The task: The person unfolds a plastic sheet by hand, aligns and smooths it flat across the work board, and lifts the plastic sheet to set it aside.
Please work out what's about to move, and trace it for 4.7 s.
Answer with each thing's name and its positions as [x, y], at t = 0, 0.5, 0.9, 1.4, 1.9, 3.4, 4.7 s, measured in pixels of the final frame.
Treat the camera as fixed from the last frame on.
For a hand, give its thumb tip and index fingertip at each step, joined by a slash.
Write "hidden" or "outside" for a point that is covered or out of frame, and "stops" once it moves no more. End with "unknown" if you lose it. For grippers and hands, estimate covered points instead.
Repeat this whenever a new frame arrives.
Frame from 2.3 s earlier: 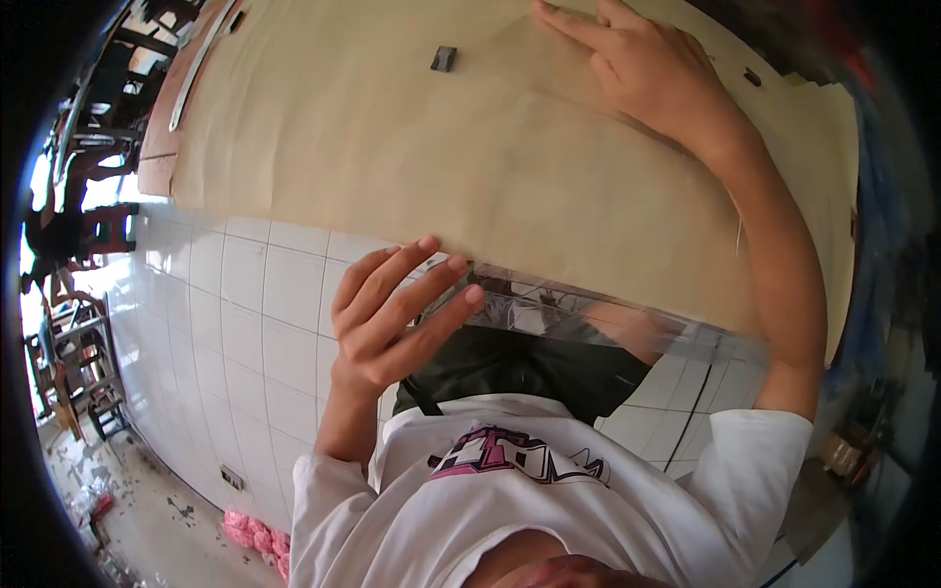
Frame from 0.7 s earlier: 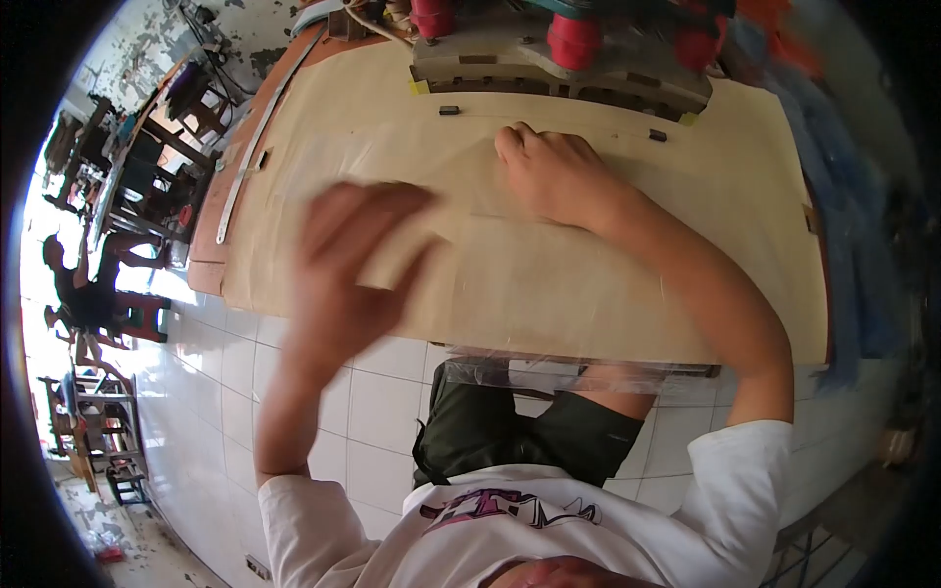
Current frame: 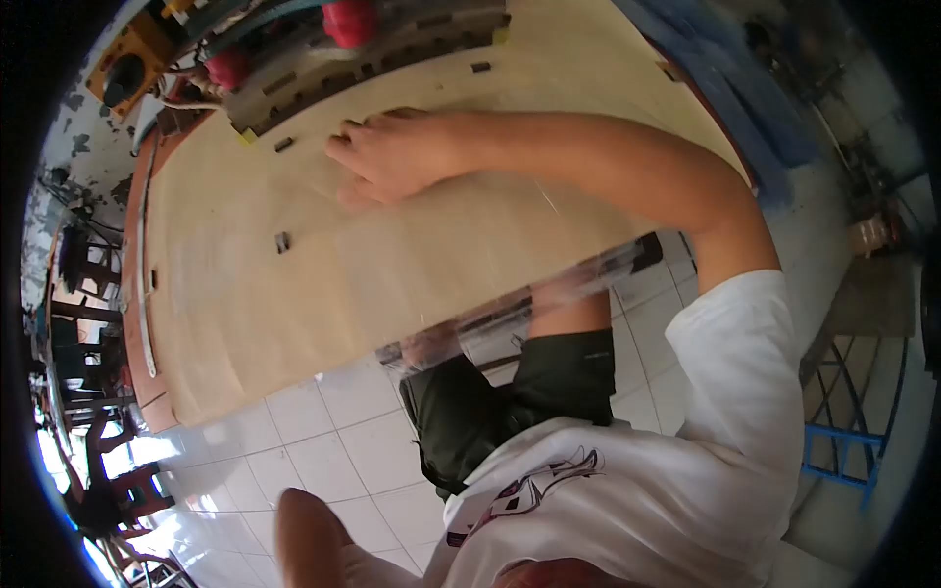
clear plastic sheet: [463, 235] [460, 250] [460, 246] [459, 247] [458, 247] [458, 230] [482, 221]
left hand: [286, 490]/[261, 461] [328, 472]/[307, 442] [337, 460]/[316, 430] [341, 447]/[318, 417] [343, 444]/[319, 414] [397, 247]/[358, 213] [397, 251]/[355, 213]
right hand: [347, 198]/[350, 152] [344, 200]/[343, 151] [345, 199]/[348, 153] [346, 199]/[352, 155] [345, 199]/[351, 157] [516, 195]/[480, 164] [696, 117]/[717, 102]

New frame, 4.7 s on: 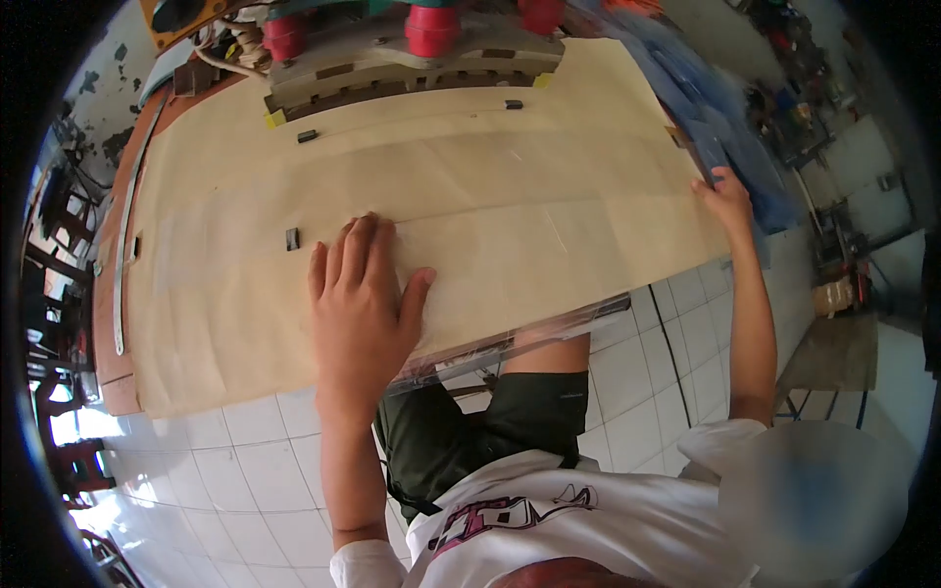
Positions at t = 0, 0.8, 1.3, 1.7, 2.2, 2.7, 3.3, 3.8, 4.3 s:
clear plastic sheet: [493, 253] [487, 251] [484, 249] [481, 253] [465, 247] [471, 243] [455, 246] [482, 232] [479, 237]
right hand: [694, 183]/[716, 170] [573, 252]/[552, 222] [701, 150]/[701, 140] [562, 132]/[559, 100] [569, 216]/[541, 160] [546, 197]/[520, 162] [512, 214]/[498, 160] [592, 140]/[586, 124] [589, 163]/[583, 141]

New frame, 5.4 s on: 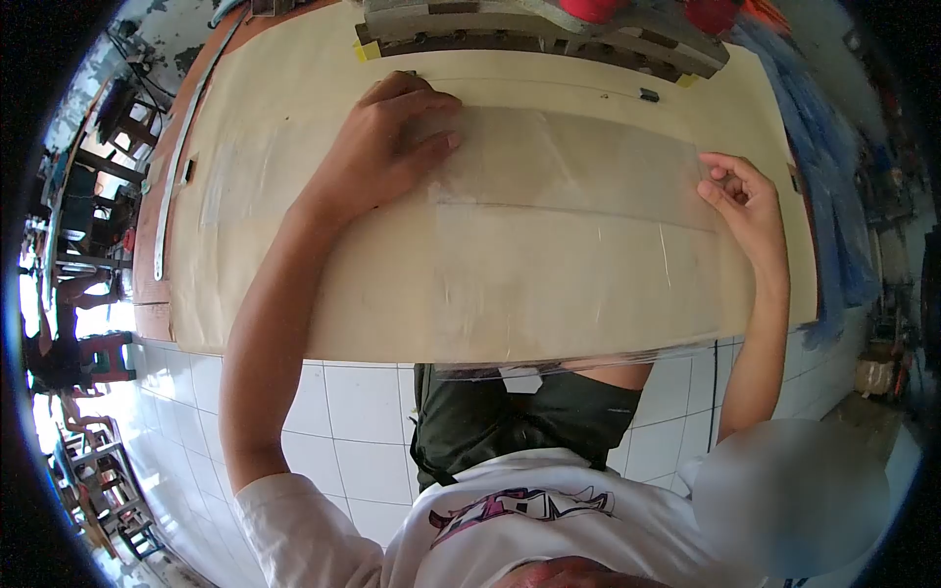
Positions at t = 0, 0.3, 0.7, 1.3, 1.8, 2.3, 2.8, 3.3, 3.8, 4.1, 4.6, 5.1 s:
clear plastic sheet: [573, 238] [572, 239] [570, 237] [575, 244] [590, 241] [587, 238] [583, 239] [584, 241] [575, 242] [558, 243] [552, 239] [544, 246]
left hand: [446, 138]/[451, 103] [445, 137]/[451, 103] [446, 132]/[450, 101] [449, 142]/[463, 119] [451, 145]/[461, 117] [448, 144]/[462, 117] [450, 146]/[464, 119] [445, 145]/[457, 120] [442, 145]/[454, 123] [441, 144]/[452, 123] [421, 112]/[416, 69] [250, 158]/[214, 153]
right hand: [700, 189]/[701, 159] [710, 190]/[707, 158] [705, 192]/[705, 159] [703, 194]/[702, 164] [707, 194]/[703, 163] [707, 212]/[700, 154] [712, 230]/[700, 148] [712, 225]/[702, 161] [712, 221]/[711, 205] [648, 217]/[642, 158] [528, 254]/[504, 174] [532, 249]/[511, 174]

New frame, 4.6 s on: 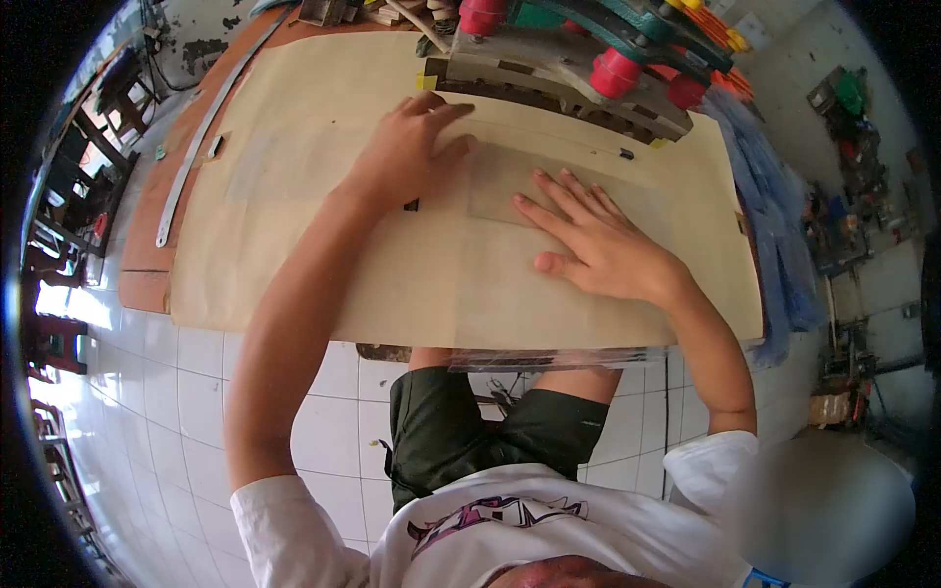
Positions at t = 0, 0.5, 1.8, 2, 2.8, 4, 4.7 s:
clear plastic sheet: [556, 253] [545, 262] [577, 275] [568, 273] [569, 262] [583, 259] [582, 260]
left hand: [465, 142]/[466, 107] [305, 144]/[264, 131] [552, 236]/[524, 137] [520, 234]/[490, 161] [512, 228]/[496, 172] [519, 233]/[509, 190] [516, 233]/[507, 190]
right hand: [538, 263]/[523, 200] [542, 258]/[527, 202] [537, 271]/[525, 200] [535, 268]/[523, 201] [635, 182]/[621, 166] [675, 232]/[676, 230] [673, 233]/[676, 224]

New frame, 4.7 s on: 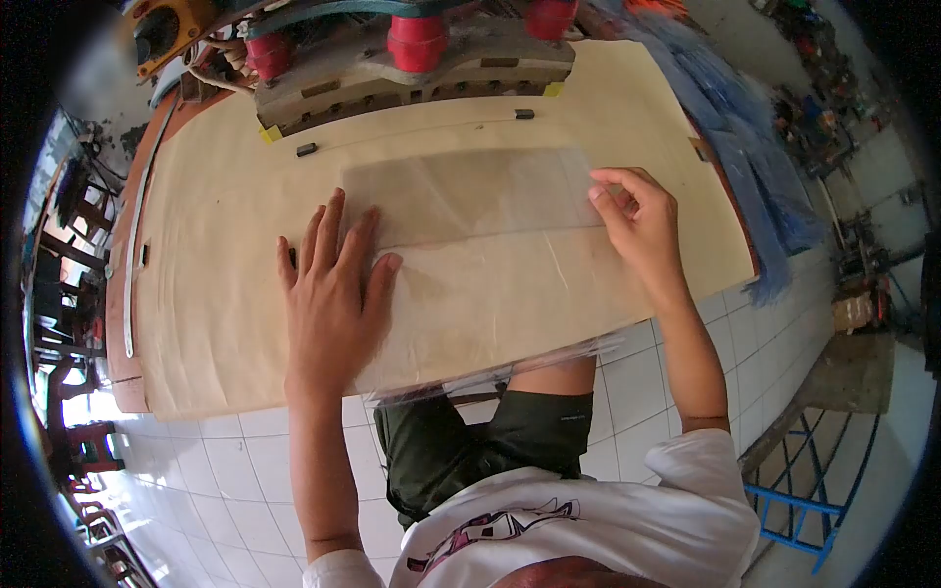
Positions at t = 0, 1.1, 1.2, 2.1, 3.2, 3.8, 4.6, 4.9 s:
left hand: [386, 260]/[367, 216] [385, 257]/[362, 213] [386, 256]/[364, 211] [358, 266]/[361, 213] [356, 263]/[366, 219] [358, 268]/[358, 219] [326, 241]/[303, 196] [316, 256]/[325, 245]
right hand: [595, 191]/[598, 177] [588, 192]/[583, 153] [589, 194]/[593, 159] [581, 232]/[577, 178] [593, 168]/[595, 154] [571, 147]/[568, 142] [658, 182]/[645, 187] [679, 200]/[662, 206]

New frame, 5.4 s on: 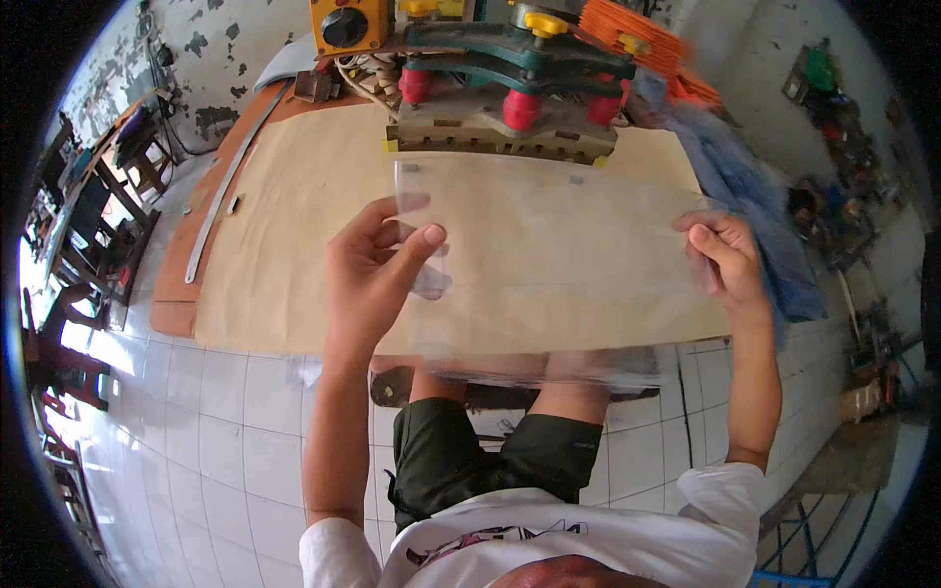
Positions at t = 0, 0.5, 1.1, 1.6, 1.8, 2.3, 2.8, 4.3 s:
clear plastic sheet: [551, 268] [570, 254] [559, 253] [554, 256] [550, 256] [554, 257] [565, 258] [789, 134]
left hand: [436, 228]/[429, 212] [458, 277]/[440, 196] [434, 266]/[441, 230] [439, 273]/[444, 257] [435, 277]/[437, 259] [437, 269]/[439, 265] [451, 255]/[451, 250] [584, 305]/[587, 270]
right hand: [694, 230]/[677, 234] [714, 232]/[697, 231] [708, 238]/[690, 240] [704, 239]/[686, 243] [701, 242]/[683, 245] [685, 296]/[677, 284] [706, 293]/[689, 287] [841, 204]/[837, 192]

